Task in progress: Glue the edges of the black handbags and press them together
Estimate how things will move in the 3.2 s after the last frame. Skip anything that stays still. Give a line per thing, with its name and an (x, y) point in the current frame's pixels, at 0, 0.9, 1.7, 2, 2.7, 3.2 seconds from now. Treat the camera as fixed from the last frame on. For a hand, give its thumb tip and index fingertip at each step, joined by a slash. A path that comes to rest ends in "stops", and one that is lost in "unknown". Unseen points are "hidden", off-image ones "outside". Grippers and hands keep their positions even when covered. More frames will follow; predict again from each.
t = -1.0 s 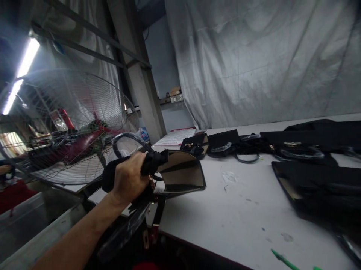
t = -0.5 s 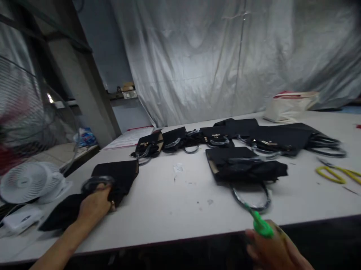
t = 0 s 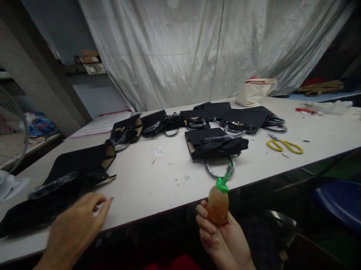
glue bottle with green nozzle: (218, 202) (138, 230) (155, 219) (160, 205) (188, 178) (250, 137)
right hand: (212, 207)/(208, 207) (172, 218)/(163, 220) (166, 223)/(169, 217) (174, 218)/(170, 201) (180, 175)/(180, 171) (251, 127)/(251, 126)

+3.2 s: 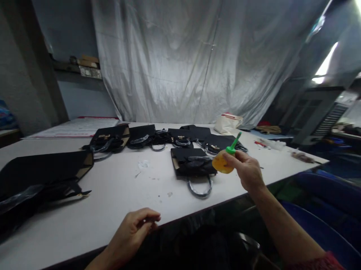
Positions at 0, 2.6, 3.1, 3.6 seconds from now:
glue bottle with green nozzle: (225, 160) (230, 171) stops
right hand: (225, 153)/(225, 152) (243, 178)/(245, 176) (246, 175)/(243, 178) (243, 176)/(242, 182)

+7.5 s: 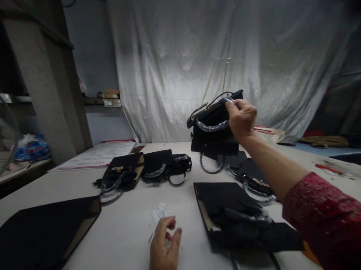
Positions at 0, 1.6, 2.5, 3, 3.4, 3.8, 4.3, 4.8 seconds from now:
black handbag: (215, 129) outside (158, 256) (139, 261) outside outside outside outside

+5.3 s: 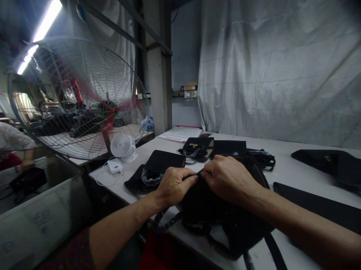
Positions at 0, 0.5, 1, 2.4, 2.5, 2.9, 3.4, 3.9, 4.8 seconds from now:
black handbag: (227, 206) (228, 208) (227, 206) (216, 202) (215, 202) (217, 203) (219, 204) (229, 210) (223, 208)
left hand: (197, 178)/(199, 181) (192, 175)/(192, 176) (190, 176)/(191, 177) (187, 172)/(188, 175) (186, 170)/(190, 173) (196, 167)/(195, 170) (211, 166)/(211, 168) (211, 168)/(211, 168) (213, 172)/(215, 171)
right hand: (203, 171)/(209, 179) (220, 174)/(220, 177) (216, 166)/(216, 171) (212, 163)/(209, 163) (212, 162)/(210, 164) (215, 163)/(212, 165) (218, 165)/(219, 167) (234, 169)/(232, 165) (233, 166)/(227, 158)

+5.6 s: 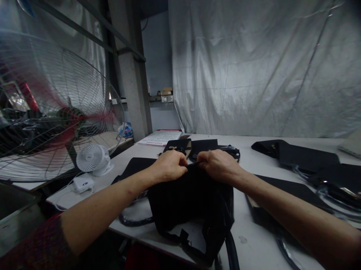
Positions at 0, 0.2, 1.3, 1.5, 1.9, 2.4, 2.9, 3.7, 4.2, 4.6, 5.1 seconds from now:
black handbag: (193, 204) (195, 205) (195, 204) (196, 202) (198, 205) (203, 205) (197, 204) (195, 205) (202, 206) (200, 202) (200, 203)
left hand: (187, 170)/(189, 168) (195, 164)/(195, 166) (199, 166)/(198, 164) (204, 166)/(206, 164) (198, 163)/(196, 163) (196, 152)/(189, 166) (179, 169)/(171, 173) (192, 171)/(193, 160) (197, 164)/(194, 163) (193, 158)/(191, 160) (190, 158)/(187, 161)
right hand: (203, 164)/(200, 165) (205, 162)/(202, 162) (210, 163)/(209, 163) (210, 162)/(209, 162) (213, 160)/(216, 162) (219, 163)/(220, 167) (221, 160)/(222, 161) (234, 197)/(231, 175) (237, 195)/(230, 176) (232, 179)/(228, 176) (229, 173)/(226, 176)

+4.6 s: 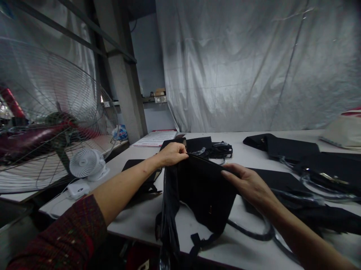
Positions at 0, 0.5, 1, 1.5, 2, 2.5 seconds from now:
black handbag: (195, 197) (195, 197) (195, 195) (194, 196) (199, 202) (202, 201)
left hand: (186, 156)/(184, 158) (183, 157)/(181, 159) (182, 156)/(180, 159) (180, 157)/(179, 159) (183, 169)/(179, 153) (180, 166)/(180, 160)
right hand: (222, 172)/(219, 170) (219, 167)/(217, 170) (209, 164)/(213, 168) (195, 159)/(198, 162) (191, 161)/(194, 163) (197, 163)/(200, 166)

